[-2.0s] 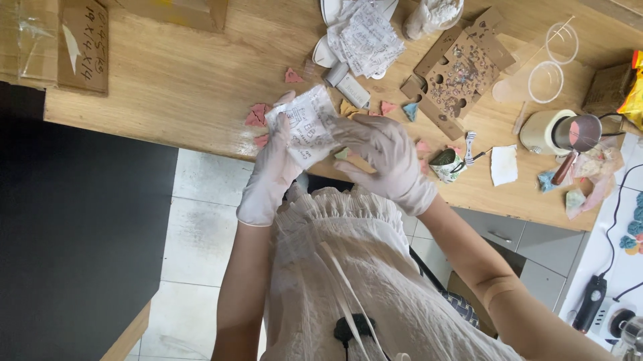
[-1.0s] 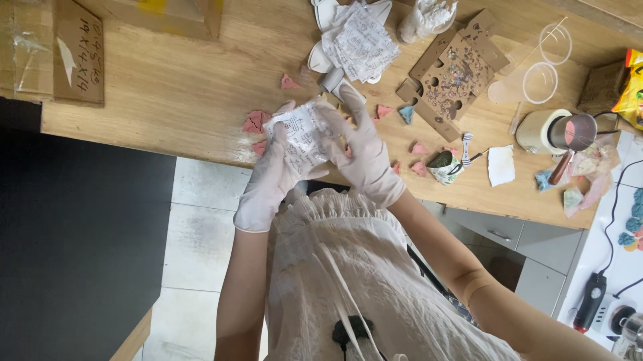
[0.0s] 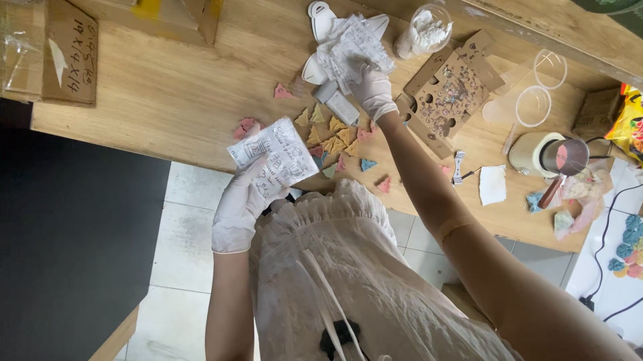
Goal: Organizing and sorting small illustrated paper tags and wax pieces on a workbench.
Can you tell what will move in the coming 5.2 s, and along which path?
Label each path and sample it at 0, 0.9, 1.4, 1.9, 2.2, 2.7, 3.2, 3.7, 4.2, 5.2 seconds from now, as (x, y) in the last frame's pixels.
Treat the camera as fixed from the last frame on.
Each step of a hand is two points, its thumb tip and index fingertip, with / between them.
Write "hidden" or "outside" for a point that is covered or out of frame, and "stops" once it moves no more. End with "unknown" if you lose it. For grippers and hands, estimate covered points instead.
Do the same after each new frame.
stack of illustrated white packets: (273, 156) (276, 153) (290, 153) (286, 148) (284, 148) (288, 147) (291, 147) (291, 145) (287, 147) (297, 156)
illustrated white packet: (358, 52) (302, 147) (290, 151) hidden hidden hidden hidden hidden hidden hidden
left hand: (263, 161)/(256, 132) (245, 127)/(279, 114) (260, 134)/(286, 122) (285, 141)/(293, 124) (276, 140)/(275, 110) (270, 139)/(271, 112) (267, 140)/(268, 114) (263, 136)/(273, 116) (268, 139)/(270, 114) (275, 136)/(288, 119)
right hand: (350, 81)/(356, 58) (323, 121)/(311, 109) (302, 120)/(296, 111) (298, 118)/(296, 106) (297, 114)/(310, 90) (309, 112)/(301, 114) (311, 129)/(304, 130) (302, 125)/(310, 108) (296, 132)/(304, 88) (303, 122)/(311, 123)

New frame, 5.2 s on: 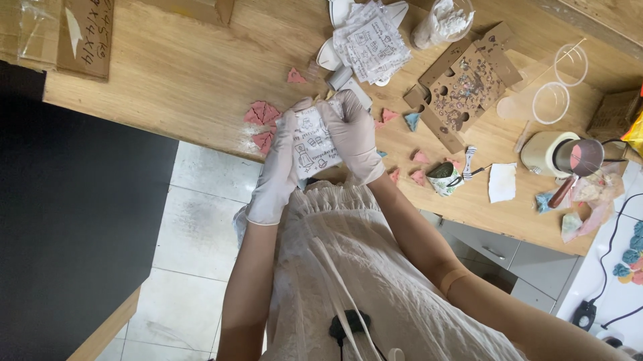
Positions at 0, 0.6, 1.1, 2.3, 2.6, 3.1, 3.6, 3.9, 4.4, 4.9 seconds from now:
stack of illustrated white packets: (313, 139) (308, 135) (303, 133) (293, 127) (299, 126) (298, 122) (311, 117) (320, 106) (309, 126) (300, 124)
illustrated white packet: (372, 42) (372, 42) (372, 42) (361, 42) (299, 120) (298, 120) hidden hidden hidden hidden
left hand: (294, 116)/(307, 101) (312, 138)/(298, 98) (304, 144)/(288, 100) (259, 113)/(280, 108) (255, 108)/(291, 108) (285, 115)/(290, 89) (297, 114)/(297, 89) (302, 108)/(298, 81) (291, 119)/(295, 93) (267, 115)/(278, 95)
right hand: (322, 105)/(330, 107) (323, 99)/(327, 99) (327, 92)/(324, 95) (389, 75)/(379, 67) (340, 139)/(324, 139) (340, 136)/(327, 129) (336, 132)/(346, 109) (316, 144)/(338, 107) (325, 117)/(331, 79) (360, 74)/(366, 46)

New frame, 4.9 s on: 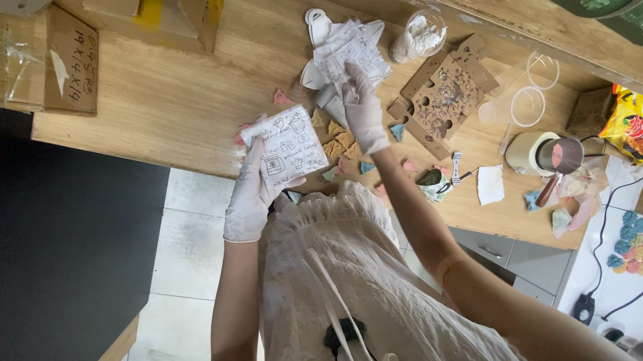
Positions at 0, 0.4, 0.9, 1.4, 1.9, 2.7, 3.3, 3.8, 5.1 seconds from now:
stack of illustrated white packets: (286, 145) (273, 149) (287, 152) (290, 153) (291, 151) (282, 148) (282, 150) (284, 158) (286, 156)
illustrated white packet: (358, 60) (354, 69) (297, 151) (290, 152) (289, 152) hidden hidden hidden hidden
illustrated white packet: hidden hidden hidden hidden hidden (348, 57) (349, 59) (286, 156) (288, 155)
left hand: (253, 140)/(263, 119) (237, 143)/(250, 123) (245, 136)/(279, 124) (276, 147)/(281, 120) (277, 146)/(277, 117) (269, 153)/(259, 119) (266, 152)/(262, 122) (255, 133)/(281, 126) (266, 136)/(284, 122)
right hand: (343, 91)/(346, 64) (350, 92)/(354, 81) (320, 121)/(314, 116) (305, 124)/(295, 113) (297, 131)/(298, 104) (348, 81)/(348, 59) (359, 93)/(348, 76) (324, 176)/(291, 171) (314, 190)/(293, 172)

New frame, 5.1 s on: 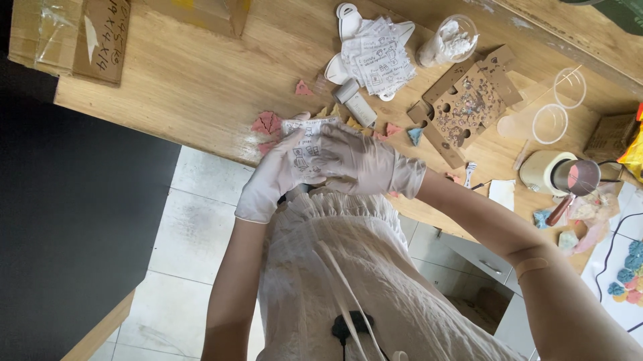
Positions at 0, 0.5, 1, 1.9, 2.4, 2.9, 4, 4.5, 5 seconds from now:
stack of illustrated white packets: (307, 148) (311, 147) (301, 144) (292, 149) (295, 150) (302, 143) (299, 133) (306, 126) (334, 126)
illustrated white packet: hidden hidden (384, 59) (381, 59) (334, 123) (318, 142) (354, 90) (363, 91) (370, 100)
left hand: (290, 126)/(308, 115) (287, 125)/(306, 115) (288, 132)/(303, 125) (264, 135)/(274, 118) (254, 117)/(285, 112) (255, 117)/(280, 112) (290, 132)/(284, 102) (298, 124)/(290, 96) (333, 130)/(320, 92)
right hand: (332, 185)/(314, 164) (321, 192)/(295, 171) (320, 189)/(299, 151) (377, 92)/(378, 77) (367, 138)/(346, 128) (345, 163)/(334, 152) (364, 133)/(362, 126) (360, 131)/(357, 124) (393, 127)/(398, 117)

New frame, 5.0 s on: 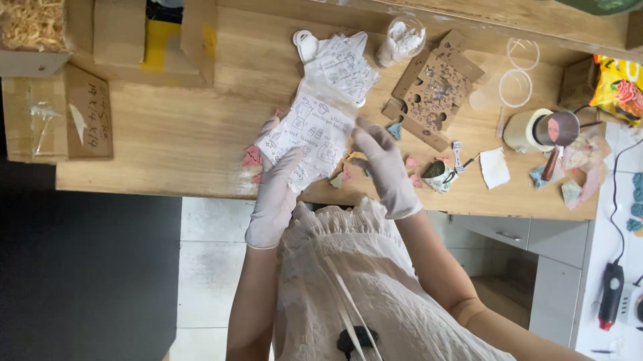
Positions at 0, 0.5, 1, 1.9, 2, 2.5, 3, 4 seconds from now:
stack of illustrated white packets: (299, 148) (344, 150) (385, 151) (396, 150) (405, 149) (410, 131) (401, 129) (360, 148)
illustrated white packet: (323, 118) (368, 143) (415, 152) (452, 149) (500, 144) (463, 135) (441, 134) hidden
left hand: (298, 153)/(279, 120) (344, 160)/(335, 121) (379, 158)/(378, 118) (399, 155)/(397, 121) (402, 149)/(397, 120) (391, 131)/(397, 115) (388, 129)/(393, 113) (351, 143)/(347, 121)
right hand: (356, 135)/(359, 124) (386, 144)/(385, 116) (439, 145)/(426, 131) (463, 161)/(471, 145) (492, 158)/(506, 146) (403, 161)/(414, 141) (396, 160)/(402, 145) (366, 150)/(387, 104)

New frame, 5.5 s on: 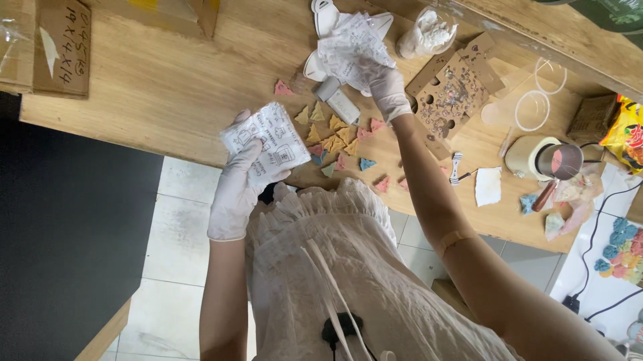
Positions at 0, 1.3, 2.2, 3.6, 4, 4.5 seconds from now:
stack of illustrated white packets: (267, 142) (269, 132) (288, 158) (278, 133) (277, 131) (292, 126)
illustrated white packet: hidden (359, 47) (334, 101) (327, 113) (341, 83) (296, 126)
left hand: (256, 142)/(246, 113) (247, 124)/(246, 103) (274, 146)/(283, 140) (260, 122)/(276, 116) (258, 124)/(270, 115) (291, 134)/(290, 111)
right hand: (361, 69)/(360, 59) (334, 100)/(328, 92) (359, 89)/(352, 81) (330, 91)/(342, 104) (376, 51)/(369, 60) (309, 99)/(335, 84)

